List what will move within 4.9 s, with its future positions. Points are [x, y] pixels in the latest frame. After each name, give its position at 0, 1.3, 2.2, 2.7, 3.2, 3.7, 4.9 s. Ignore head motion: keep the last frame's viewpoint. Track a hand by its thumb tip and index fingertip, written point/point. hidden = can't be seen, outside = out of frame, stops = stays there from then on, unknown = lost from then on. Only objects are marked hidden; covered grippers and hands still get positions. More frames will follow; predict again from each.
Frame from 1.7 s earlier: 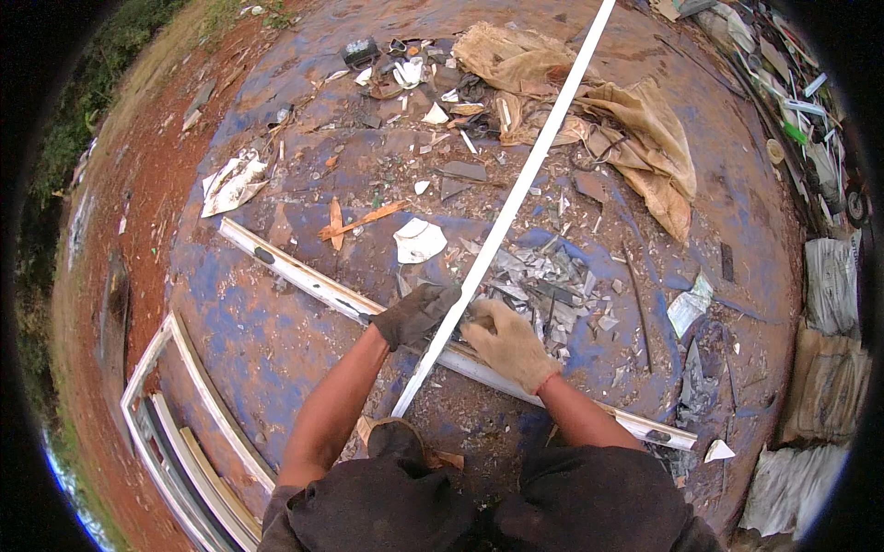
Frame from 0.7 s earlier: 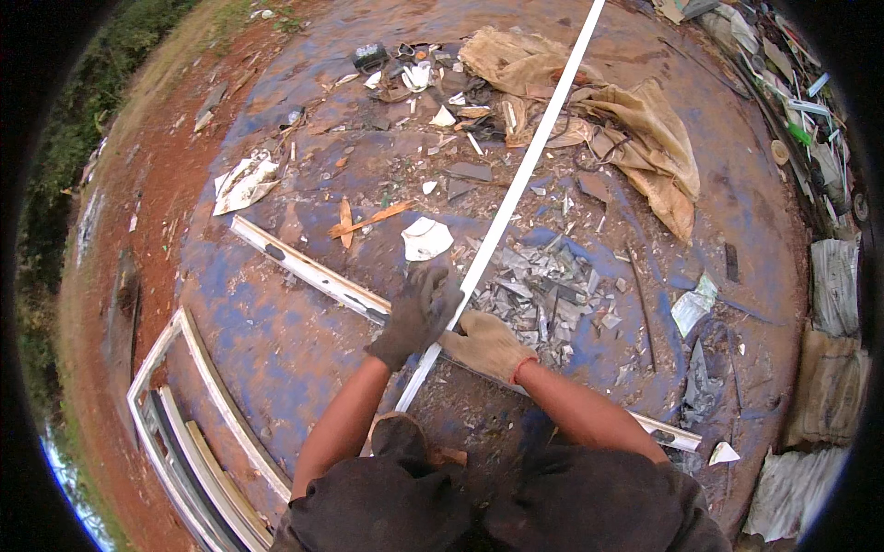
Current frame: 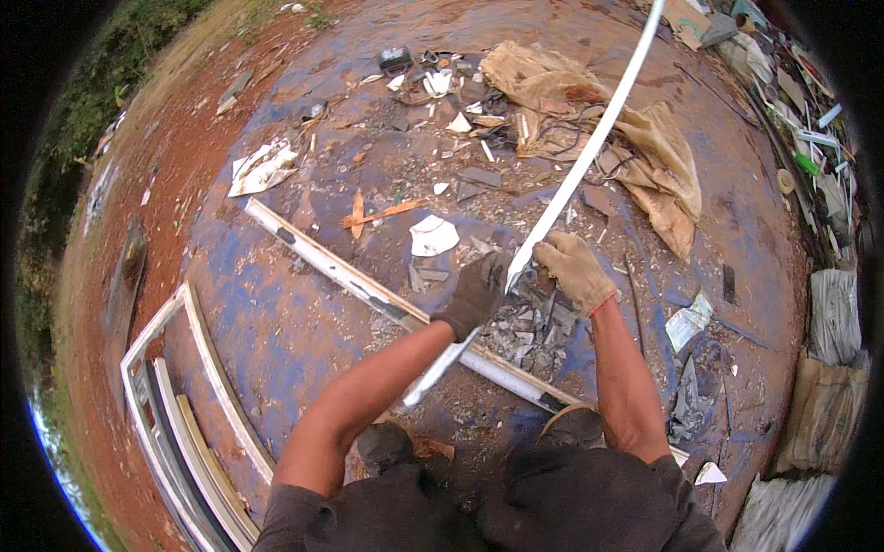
long thin white plastic strip: [558, 203] [540, 215] [546, 241] stops
left hand: [501, 269]/[501, 256] [522, 256]/[535, 274] [527, 280]/[521, 307] [522, 278]/[529, 301] [518, 313]/[514, 311] [512, 298]/[513, 316] [513, 335]/[517, 335]
right hand: [538, 246]/[538, 261] [496, 309]/[518, 317] [533, 319]/[533, 320] [528, 320]/[528, 323] [532, 316]/[511, 326] [529, 310]/[521, 320] [520, 340]/[522, 342]

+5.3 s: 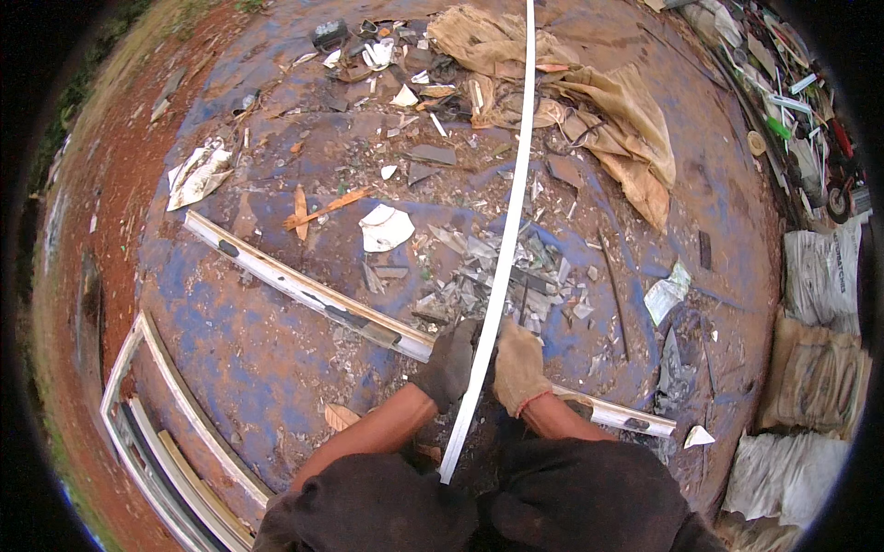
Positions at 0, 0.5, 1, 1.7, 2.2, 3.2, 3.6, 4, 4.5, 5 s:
long thin white plastic strip: [512, 226] [514, 229] [513, 227] [515, 224] [520, 226] [516, 212] [517, 204] stops
left hand: [485, 332]/[490, 334] [471, 338]/[472, 311] [490, 363]/[493, 345] [478, 341]/[500, 348] [502, 356]/[506, 360] [464, 321]/[465, 314] [476, 366]/[473, 375] [473, 352]/[495, 376] [481, 358]/[475, 369] [477, 405]/[474, 392]
right hand: [497, 335]/[497, 337] [502, 317]/[501, 330] [498, 332]/[503, 332] [503, 307]/[516, 320] [504, 304]/[496, 317] [508, 241]/[488, 261] [511, 228]/[491, 248] [508, 221]/[484, 238] [507, 229]/[484, 248] [504, 235]/[493, 252]

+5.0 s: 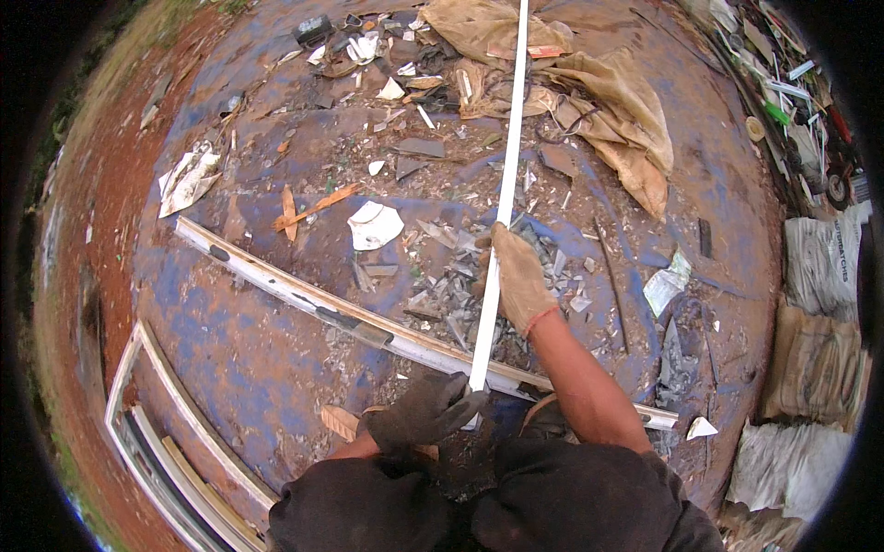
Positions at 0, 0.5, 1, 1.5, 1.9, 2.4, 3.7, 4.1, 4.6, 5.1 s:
long thin white plastic strip: [507, 196] [510, 201] [509, 195] [510, 185] [515, 184] [509, 174] hidden hidden hidden hidden
white frame bar with black patches: [405, 344] [405, 344] [405, 344] [405, 344] [405, 344] [405, 344] [405, 344] [405, 344] [409, 305] [370, 299]
left hand: [473, 403]/[470, 389] [466, 368]/[479, 380] [462, 348]/[485, 380] [472, 357]/[476, 358] [452, 331]/[475, 355] [482, 333]/[481, 357] [397, 345]/[362, 290] [389, 354]/[386, 314] [319, 307]/[305, 259] [306, 291]/[296, 276]
right hand: [495, 229]/[485, 246] [486, 331]/[490, 326] [492, 301]/[508, 313] [485, 368]/[482, 354] [480, 371]/[481, 365] [479, 362]/[488, 364] unknown

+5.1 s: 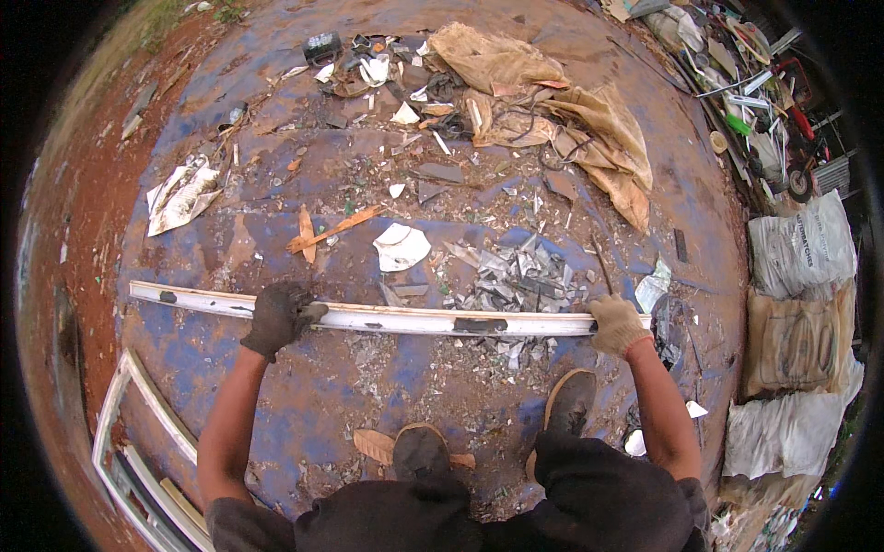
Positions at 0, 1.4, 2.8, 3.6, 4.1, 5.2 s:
white frame bar with black patches: [394, 320] [417, 324] [429, 321] [443, 317] [439, 316] [427, 314]
left hand: [322, 315]/[308, 300] [482, 366]/[474, 313] [480, 348]/[466, 312] [482, 342]/[464, 310] [486, 340]/[467, 309] [490, 341]/[469, 307]
right hand: [593, 336]/[592, 315] [476, 333]/[491, 333] [588, 328]/[608, 315] [594, 320]/[613, 314] [609, 319]/[611, 315] [642, 310]/[636, 305]

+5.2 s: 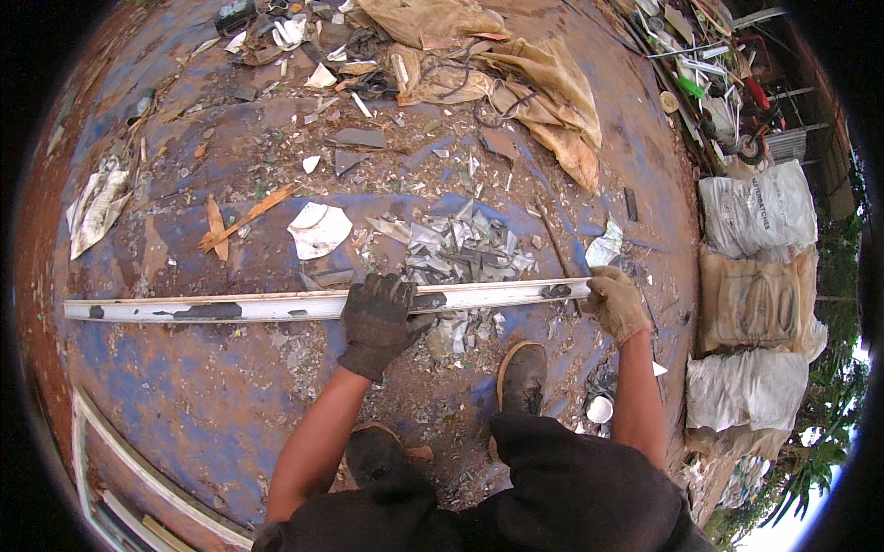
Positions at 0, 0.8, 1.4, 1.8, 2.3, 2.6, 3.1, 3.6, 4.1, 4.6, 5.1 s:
white frame bar with black patches: [356, 302] [353, 303] [347, 307] [354, 306] [354, 300] [334, 307] [338, 312] [351, 316] [344, 303] [340, 300] [335, 300]
left hand: [430, 321]/[403, 286] [433, 320]/[405, 287] [420, 325]/[406, 288] [411, 328]/[401, 295] [415, 321]/[395, 263] [386, 331]/[364, 277] [376, 309]/[376, 289] [393, 320]/[392, 297] [382, 305]/[381, 284] [379, 306]/[377, 284] [376, 307]/[373, 282]
right hand: [595, 276]/[588, 270] [544, 293]/[550, 292] [443, 319]/[432, 284] [430, 313]/[417, 293] [425, 300]/[419, 288] [411, 296]/[418, 291] [418, 309]/[427, 295] [426, 322]/[434, 291] [441, 329]/[406, 307] [429, 325]/[439, 309] [432, 315]/[393, 303]

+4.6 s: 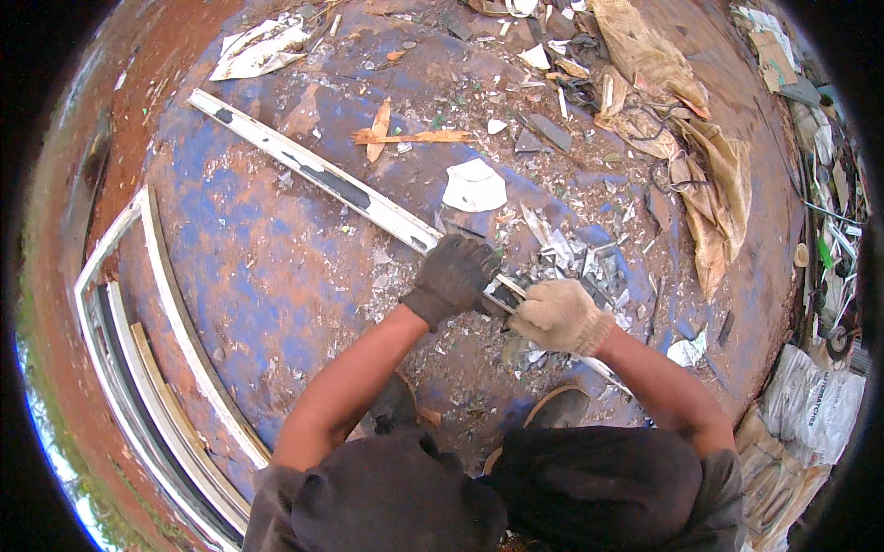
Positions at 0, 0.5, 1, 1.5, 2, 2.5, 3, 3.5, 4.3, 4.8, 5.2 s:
white frame bar with black patches: [453, 257] [451, 254] [451, 254] [459, 259] [490, 283] [492, 287] [501, 293] [498, 294] [500, 293] [498, 292] [493, 280]
left hand: [483, 282]/[492, 262] [480, 281]/[490, 259] [487, 283]/[493, 255] [494, 299]/[508, 250] [433, 294]/[430, 238] [486, 316]/[486, 283] [491, 313]/[486, 278] [487, 314]/[484, 283] [485, 314]/[480, 267] [490, 312]/[486, 254] [490, 297]/[493, 250]
right hand: [518, 325]/[533, 317] [527, 319]/[503, 288] [568, 341]/[573, 331] [533, 329]/[549, 310] [628, 404]/[640, 383] [507, 320]/[520, 303] [514, 319]/[527, 298] [510, 318]/[505, 284] [541, 321]/[521, 305] [517, 295]/[523, 281] [499, 310]/[509, 300]

